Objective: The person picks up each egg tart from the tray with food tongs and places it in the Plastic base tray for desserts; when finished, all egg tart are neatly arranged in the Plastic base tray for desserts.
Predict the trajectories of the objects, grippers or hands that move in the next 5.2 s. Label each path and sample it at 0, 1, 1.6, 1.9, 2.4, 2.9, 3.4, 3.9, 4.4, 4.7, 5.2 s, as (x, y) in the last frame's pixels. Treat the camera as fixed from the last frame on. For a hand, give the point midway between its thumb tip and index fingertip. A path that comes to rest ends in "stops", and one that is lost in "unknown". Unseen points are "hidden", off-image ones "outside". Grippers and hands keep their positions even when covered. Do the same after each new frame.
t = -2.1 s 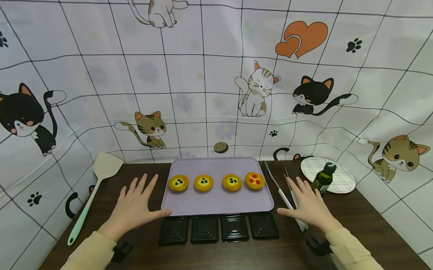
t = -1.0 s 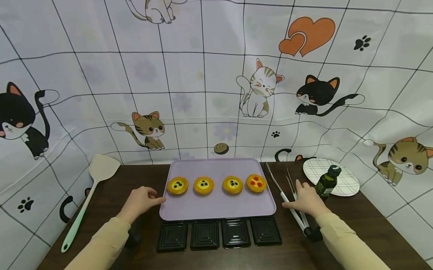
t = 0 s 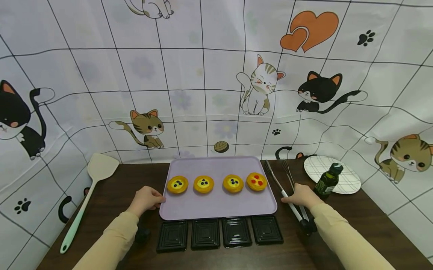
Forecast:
metal food tongs with white grips: (290, 194) (289, 193) (294, 190) (297, 190) (302, 191) (307, 203) (302, 205) (298, 204) (295, 202) (297, 203) (305, 210)
right hand: (287, 192) (284, 189) (290, 187) (292, 188) (296, 190) (297, 199) (290, 202) (287, 199) (283, 199) (284, 199) (291, 207)

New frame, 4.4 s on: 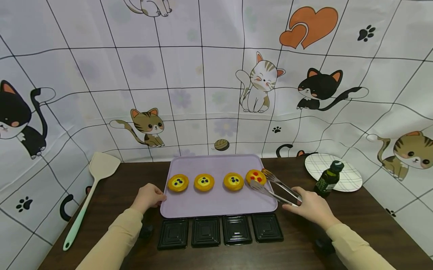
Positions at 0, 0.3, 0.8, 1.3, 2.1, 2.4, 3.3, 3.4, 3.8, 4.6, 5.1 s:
metal food tongs with white grips: (296, 200) (297, 201) (305, 209) (319, 229) (325, 256) (326, 256) (327, 247) (325, 243) (311, 218) (282, 196) (274, 193)
egg tart with red topping: (256, 178) (256, 179) (259, 183) (265, 200) (267, 222) stops
right hand: (284, 197) (285, 197) (291, 205) (302, 224) (308, 249) (309, 250) (309, 241) (307, 236) (296, 213) (272, 195) (265, 192)

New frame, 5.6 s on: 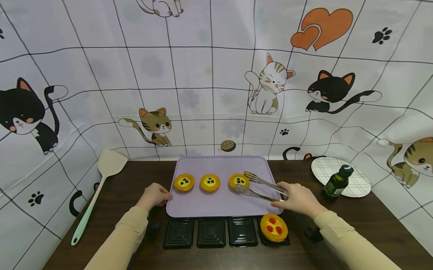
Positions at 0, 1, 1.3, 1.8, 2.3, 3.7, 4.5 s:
metal food tongs with white grips: (280, 195) (294, 213) (298, 221) (304, 237) (301, 243) (301, 242) (284, 213)
egg tart with blueberries: (239, 182) (242, 194) (242, 202) (244, 217) (242, 225) stops
right hand: (270, 195) (281, 211) (283, 219) (287, 233) (285, 239) (285, 238) (270, 210)

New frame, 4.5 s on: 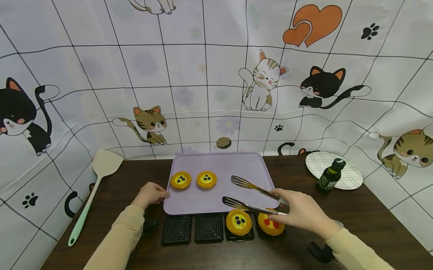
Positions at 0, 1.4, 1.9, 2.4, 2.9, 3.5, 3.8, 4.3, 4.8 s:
metal food tongs with white grips: (279, 207) (241, 184) (248, 188) (260, 199) (264, 216) (262, 228) stops
egg tart with blueberries: (206, 179) (206, 179) (210, 181) (215, 190) (214, 207) (210, 222) stops
right hand: (266, 204) (234, 185) (239, 189) (249, 199) (252, 216) (248, 228) stops

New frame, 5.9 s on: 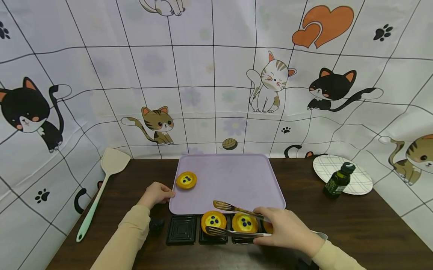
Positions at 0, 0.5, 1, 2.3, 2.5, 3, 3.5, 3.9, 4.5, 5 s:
metal food tongs with white grips: (263, 227) (256, 210) (243, 197) (222, 186) (222, 186) (229, 194) (233, 207) (232, 218) (232, 226) (231, 228)
egg tart with blueberries: (187, 181) (187, 181) (187, 181) (186, 181) (186, 180) (186, 187) (184, 199) (182, 213) (181, 222) (180, 225)
right hand: (250, 226) (244, 210) (233, 196) (215, 188) (215, 188) (221, 196) (223, 208) (222, 220) (221, 227) (220, 229)

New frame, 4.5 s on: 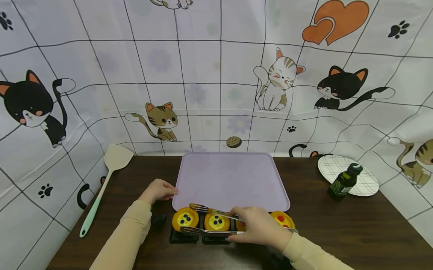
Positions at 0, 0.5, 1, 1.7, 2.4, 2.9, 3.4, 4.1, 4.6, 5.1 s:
metal food tongs with white grips: (237, 226) (235, 227) (235, 228) (237, 226) (258, 212) (282, 204) (298, 197) (306, 188) (304, 185) (304, 185)
right hand: (226, 226) (224, 228) (224, 228) (226, 226) (248, 211) (273, 200) (291, 192) (301, 185) (299, 183) (296, 188)

